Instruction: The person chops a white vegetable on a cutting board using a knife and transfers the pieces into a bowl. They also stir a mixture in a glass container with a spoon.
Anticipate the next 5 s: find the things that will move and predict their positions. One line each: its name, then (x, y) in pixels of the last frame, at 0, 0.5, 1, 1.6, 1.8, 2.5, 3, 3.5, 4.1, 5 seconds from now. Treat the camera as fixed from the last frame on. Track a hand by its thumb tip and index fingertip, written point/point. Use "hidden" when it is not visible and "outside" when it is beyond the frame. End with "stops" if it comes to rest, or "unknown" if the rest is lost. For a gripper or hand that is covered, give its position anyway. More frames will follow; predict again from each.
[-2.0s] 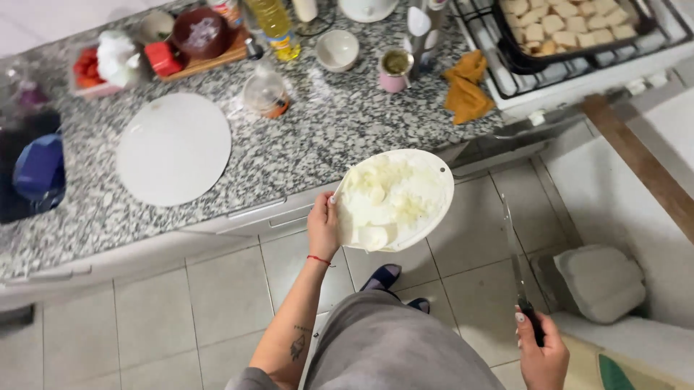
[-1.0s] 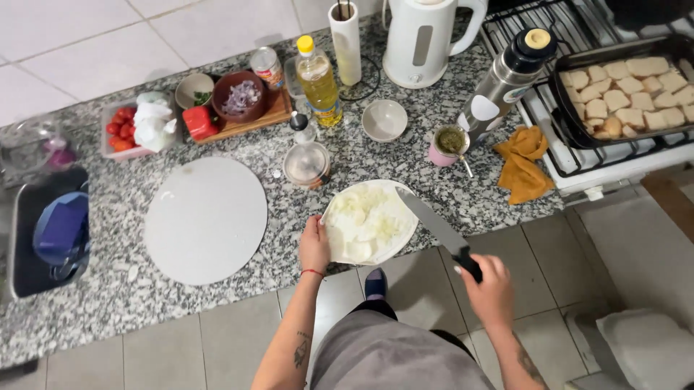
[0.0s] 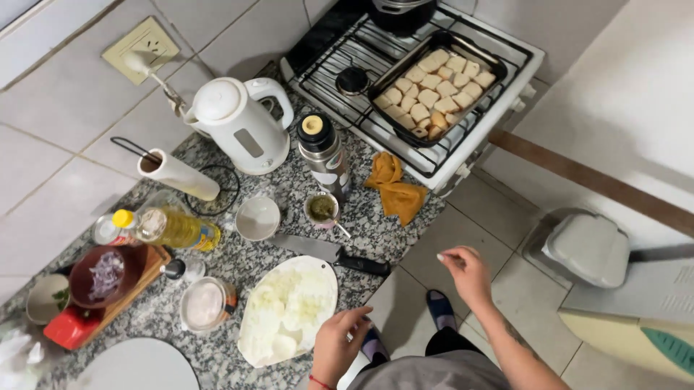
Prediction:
left hand: (365, 323)/(369, 311) (383, 370)/(382, 371) outside outside outside outside outside outside (206, 382)/(211, 367) (234, 340)/(224, 333)
right hand: (444, 254)/(445, 259) (444, 253)/(436, 230) outside outside outside outside outside outside (296, 340)/(305, 327) (303, 327)/(306, 319)

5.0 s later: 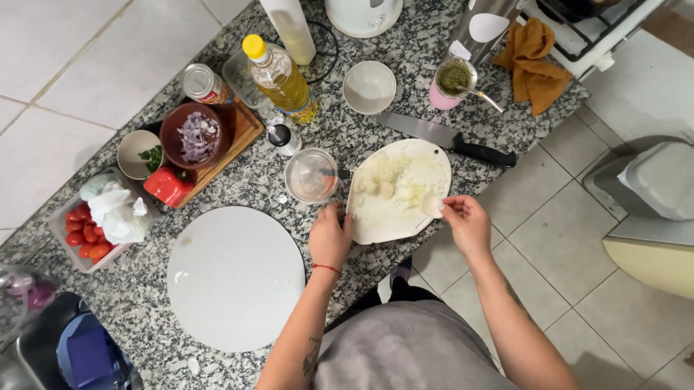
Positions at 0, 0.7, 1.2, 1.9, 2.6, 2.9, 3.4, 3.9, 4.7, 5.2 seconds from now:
white oval cutting board: (398, 191) (390, 211) (384, 218) (392, 225) (372, 263) (376, 254) (383, 236) (378, 230) (388, 230) (396, 224)
black-handled kitchen knife: (447, 139) (465, 168) (474, 198) (389, 103) (387, 165) (457, 194) (455, 236) (440, 190) (441, 180) (437, 225)
small white bowl: (369, 88) (369, 88) (369, 88) (370, 89) (392, 166) stops
chopped white onion: (395, 183) (386, 205) (379, 212) (384, 220) (359, 267) (364, 256) (372, 236) (360, 226) (366, 232) (376, 224)
left hand: (351, 216)/(339, 207) (338, 219)/(343, 221) (331, 229)/(338, 229) (343, 256)/(349, 250) (331, 335)/(338, 322) (336, 321)/(345, 312) (342, 295)/(350, 286) (336, 286)/(344, 274) (343, 281)/(352, 276) (347, 273)/(356, 265)
right hand: (439, 208)/(443, 200) (487, 198)/(494, 183) (496, 240)/(505, 224) (396, 130)/(392, 103) (415, 203)/(421, 193) (502, 218)/(501, 193) (507, 236)/(487, 227) (485, 192)/(471, 184) (485, 185)/(472, 177) (484, 225)/(469, 216)

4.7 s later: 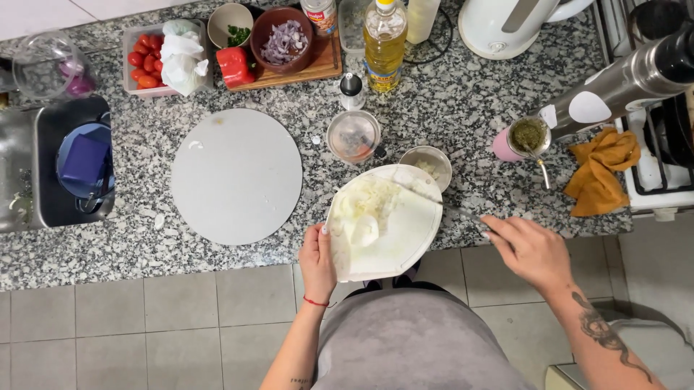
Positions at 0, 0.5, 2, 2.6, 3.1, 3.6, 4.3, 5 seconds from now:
white oval cutting board: (383, 222) (393, 223) (406, 232) (415, 227) (421, 231) (420, 227) (382, 225) (383, 229)
black-handled kitchen knife: (455, 208) (427, 242) (472, 196) (444, 253) (442, 245) (446, 211) (460, 202) (453, 202)
chopped white onion: (367, 207) (380, 207) (399, 224) (432, 173) stops
left hand: (323, 230)/(332, 232) (330, 227)/(341, 228) (343, 230)/(353, 231) (350, 223)/(360, 224) (361, 222)/(368, 225) (360, 218)/(367, 222) (318, 234)/(329, 236) (322, 234)/(332, 237)
right hand: (490, 234)/(483, 221) (465, 264)/(459, 250) (508, 224)/(503, 213) (471, 266)/(456, 252) (469, 273)/(465, 258) (471, 242)/(469, 229) (482, 230)/(482, 217) (478, 220)/(473, 211)

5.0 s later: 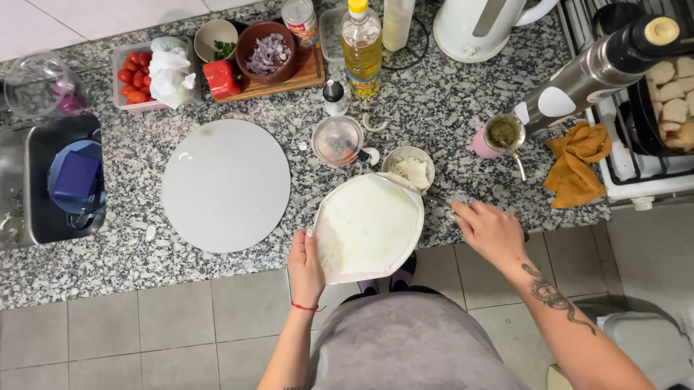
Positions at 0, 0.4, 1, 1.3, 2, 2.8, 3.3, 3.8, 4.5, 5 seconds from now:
white oval cutting board: (368, 227) (370, 223) (377, 218) (378, 217) (381, 202) (373, 228) (335, 243) (232, 203) stops
black-handled kitchen knife: (434, 198) (412, 245) (419, 227) (403, 249) (407, 259) (415, 205) (438, 187) (464, 179) stops
small white bowl: (409, 169) (409, 169) (409, 169) (409, 169) (409, 169) (409, 169) (409, 169) (409, 169) (428, 165) (431, 175)
chopped white onion: (410, 171) (410, 171) (410, 171) (410, 171) (410, 171) (410, 171) (410, 171) (410, 171) (428, 163) (432, 174)
left hand: (307, 234)/(318, 238) (304, 232)/(316, 236) (315, 223)/(327, 224) (315, 222)/(327, 222) (318, 217)/(333, 219) (309, 235)/(322, 233) (264, 259)/(278, 265) (214, 234)/(196, 232) (366, 164)/(381, 147) (396, 150)/(399, 130)
right hand: (458, 214)/(453, 206) (448, 257)/(443, 248) (450, 253)/(446, 238) (436, 266)/(431, 252) (439, 268)/(434, 259) (440, 234)/(440, 224) (461, 219)/(463, 204) (472, 210)/(476, 187) (439, 193)/(435, 189) (443, 203)/(439, 198)

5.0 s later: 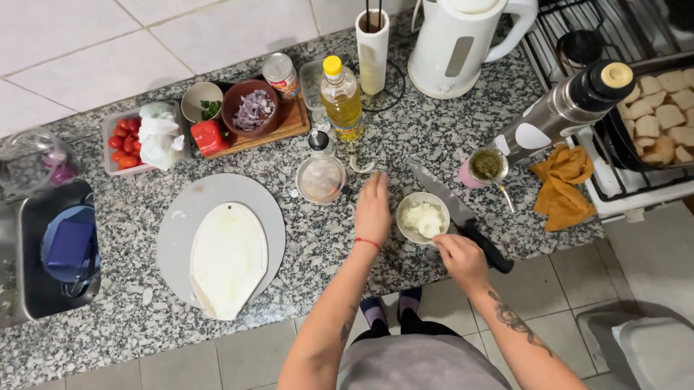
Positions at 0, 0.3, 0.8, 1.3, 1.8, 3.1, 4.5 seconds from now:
small white bowl: (423, 218) (443, 243) (415, 224) (424, 211) (424, 211) (406, 145) (399, 121)
chopped white onion: (423, 219) (443, 243) (415, 225) (421, 213) (421, 213) (404, 147) (398, 124)
curved white onion sliver: (361, 167) (358, 175) (362, 199) (366, 224) (364, 215) hidden hidden
left hand: (386, 195)/(386, 176) (378, 186)/(379, 179) (387, 235)/(386, 215) (362, 233)/(357, 208) (365, 225)/(366, 210) (327, 265)/(327, 257) (366, 244)/(381, 248)
right hand: (438, 242)/(433, 238) (461, 266)/(455, 263) (431, 248)/(428, 242) (382, 240)/(379, 215) (370, 224)/(371, 210) (412, 172)/(406, 169) (410, 278)/(393, 282)

